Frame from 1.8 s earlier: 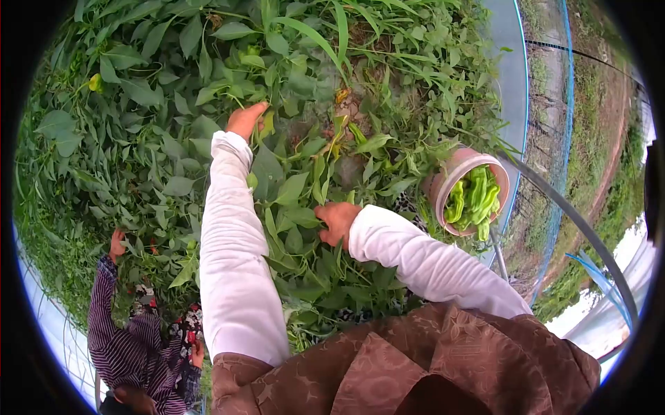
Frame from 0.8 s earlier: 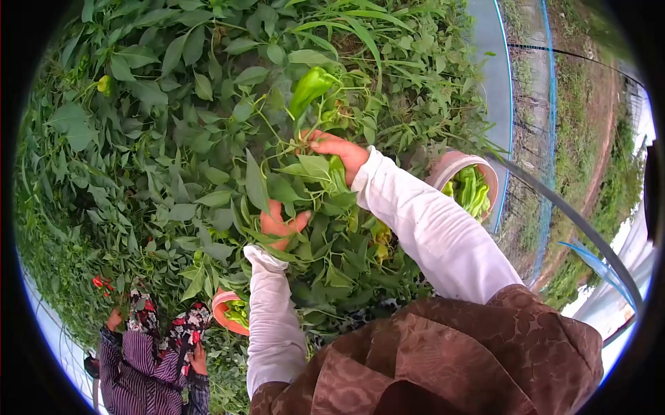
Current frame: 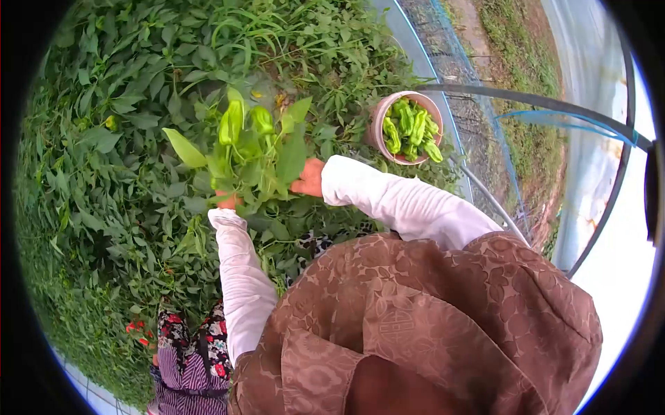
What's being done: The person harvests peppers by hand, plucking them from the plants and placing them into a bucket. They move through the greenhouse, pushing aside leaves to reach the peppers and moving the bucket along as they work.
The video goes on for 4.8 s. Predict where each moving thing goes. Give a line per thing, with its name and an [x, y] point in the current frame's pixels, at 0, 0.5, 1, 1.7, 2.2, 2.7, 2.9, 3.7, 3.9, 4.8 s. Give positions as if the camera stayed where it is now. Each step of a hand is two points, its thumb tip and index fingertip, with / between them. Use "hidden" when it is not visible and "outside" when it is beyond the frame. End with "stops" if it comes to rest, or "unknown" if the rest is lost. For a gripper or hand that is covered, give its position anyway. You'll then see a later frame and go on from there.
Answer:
leafy pepper plant: [255, 161] [255, 177] [264, 192] [265, 186] [256, 176] [267, 189] [274, 185] [265, 183] [264, 185] [270, 210]
green pepper: [234, 119] [234, 119] [246, 122] [296, 182] [282, 162] [269, 144] [283, 137] [427, 164] [445, 151] hidden
left hand: [240, 176]/[233, 164] [241, 181]/[234, 170] [252, 178]/[246, 166] [254, 182]/[241, 164] [254, 187]/[256, 164] [261, 181]/[248, 161] [257, 175]/[253, 162] [238, 164]/[238, 158] [248, 170]/[245, 163] [266, 184]/[262, 178]
right hand: [292, 187]/[289, 178] [432, 149]/[437, 135] [269, 161]/[242, 151] [303, 222]/[303, 207] [262, 196]/[247, 191] [262, 187]/[260, 176] [278, 170]/[279, 157] [439, 146]/[440, 139] [451, 135]/[450, 129] [295, 185]/[271, 180]

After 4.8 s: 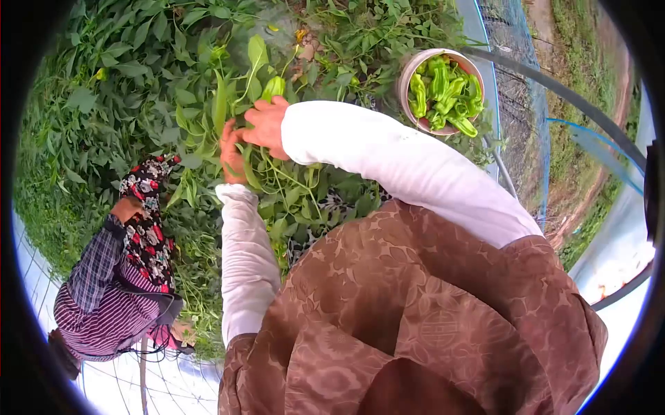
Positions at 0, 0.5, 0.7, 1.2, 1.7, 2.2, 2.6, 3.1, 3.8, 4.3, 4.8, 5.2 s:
leafy pepper plant: [260, 161] [254, 169] [257, 169] [250, 169] [246, 163] [262, 139] [269, 139] [269, 137] [257, 131] [256, 131] [250, 134] [248, 132]
light green pepper: [273, 90] [273, 90] [273, 90] [258, 126] [312, 107] [418, 110] [461, 73] hidden hidden hidden hidden hidden
curled green pepper: hidden hidden hidden hidden hidden hidden hidden hidden [358, 76] [342, 73] [305, 94] [293, 100]
left hand: [247, 137]/[245, 129] [261, 146]/[257, 139] [260, 147]/[256, 139] [239, 150]/[238, 136] [237, 156]/[235, 135] [229, 149]/[235, 128] [230, 147]/[230, 132] [242, 148]/[227, 137] [244, 163]/[238, 156] [240, 161]/[234, 154] [234, 160]/[227, 153] [232, 156]/[226, 150]
right hand: [273, 146]/[245, 138] [279, 185]/[283, 169] [289, 197]/[288, 185] [272, 122]/[252, 111] [278, 159]/[266, 142] [418, 122]/[417, 97] [462, 81]/[466, 61] [410, 46]/[406, 34] [359, 81]/[360, 76] [347, 84]/[343, 67] [312, 99]/[304, 95] [293, 109]/[289, 98]

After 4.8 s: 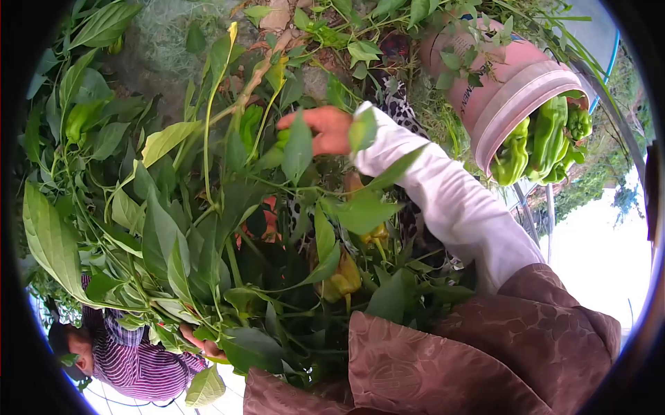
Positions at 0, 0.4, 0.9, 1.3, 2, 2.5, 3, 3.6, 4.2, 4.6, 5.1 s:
leafy pepper plant: [208, 254] [207, 252] [205, 244] [206, 235] [206, 233] [271, 224] [277, 197] [266, 214] [302, 208] [289, 229] [293, 232]
curled green pepper: [285, 140] [259, 155] hidden hidden [584, 164] [585, 160] hidden hidden hidden hidden hidden
pair of long green peppers: hidden hidden hidden hidden hidden hidden hidden [69, 200] [69, 200] [110, 254] [105, 275]
left hand: [216, 340]/[200, 328] [211, 336]/[195, 324] [205, 325]/[190, 314] [192, 305]/[178, 292] [161, 304]/[148, 292] [251, 323]/[221, 314] [266, 318]/[240, 286] [261, 355]/[242, 353] [82, 285]/[51, 244] [94, 304]/[76, 260] [103, 329]/[84, 290]
right hand: [304, 155]/[283, 140] [267, 179]/[252, 152] [255, 177]/[258, 158] [342, 208]/[332, 196] [562, 178]/[575, 172] [563, 186]/[573, 170] [55, 297]/[54, 261] [109, 244]/[100, 230] [157, 231]/[145, 226] [132, 293]/[117, 276] [125, 311]/[93, 302]

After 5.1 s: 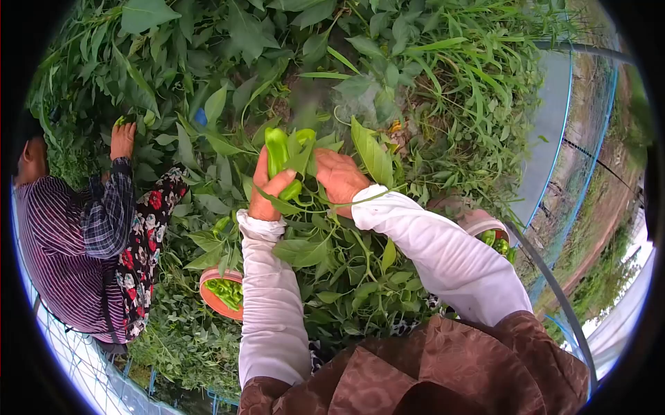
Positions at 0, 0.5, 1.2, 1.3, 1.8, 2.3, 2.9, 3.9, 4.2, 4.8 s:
leafy pepper plant: [343, 254] [365, 261] [389, 243] stops
pair of long green peppers: [286, 158] [287, 199] [204, 311] [223, 334] [369, 408] outside [363, 408] [397, 350] [429, 333] [486, 267]
left hand: [291, 171]/[284, 140] [296, 237]/[258, 198] [191, 382]/[162, 321] [211, 397]/[187, 349] outside outside outside [422, 392]/[428, 366] [454, 360]/[459, 342] [487, 292]/[499, 281]
right hand: [322, 186]/[300, 155] [356, 205]/[340, 179] [375, 334]/[377, 305] [399, 340]/[404, 313] [450, 407]/[448, 396] outside outside [437, 362]/[438, 354] [446, 357]/[447, 348] [455, 331]/[457, 323]

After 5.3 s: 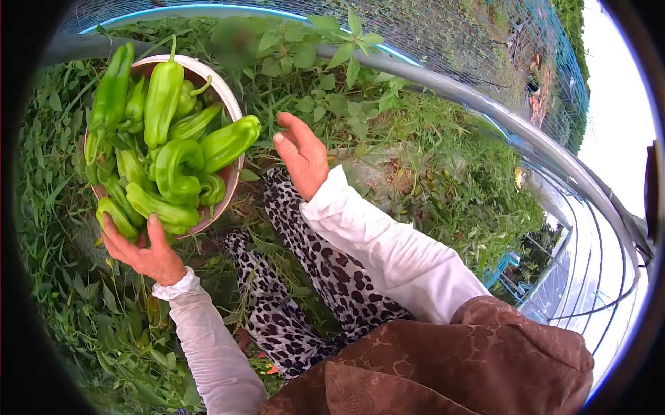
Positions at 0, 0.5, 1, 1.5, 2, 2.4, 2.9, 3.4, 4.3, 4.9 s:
pink bucket of green peppers: [164, 143] [167, 140] [164, 147] [169, 190] [184, 206] [191, 210] [203, 214] [181, 211] [145, 244] [145, 244]
pair of long green peppers: [168, 189] [197, 254] stops
small green pepper: hidden hidden hidden hidden hidden hidden hidden [206, 76] [187, 198] [184, 201]
left hand: [150, 212]/[105, 212] [97, 232]/[89, 224] [90, 219]/[101, 198] [125, 276]/[125, 250] [146, 282]/[145, 267] [167, 285]/[153, 290] [163, 299]/[161, 292] [148, 280]/[145, 268] [117, 285]/[104, 283] [155, 286]/[136, 278]
right hand: [278, 142]/[283, 119] [270, 110]/[266, 101] [220, 92]/[218, 83] [210, 143]/[207, 124] [194, 102]/[193, 92] [193, 45]/[193, 37] [194, 62]/[198, 50] [209, 84]/[213, 66] [209, 215]/[187, 186] [206, 225]/[191, 197]

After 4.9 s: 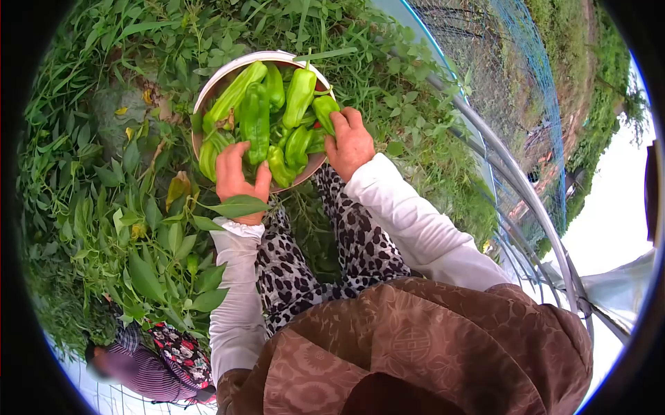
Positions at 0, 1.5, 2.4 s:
pink bucket of green peppers: [267, 122] [246, 331] outside
small green pepper: [326, 113] [359, 361] outside
left hand: [259, 160]/[249, 142] [74, 332]/[87, 292] unknown
right hand: [332, 139]/[336, 114] [379, 360]/[370, 293] outside

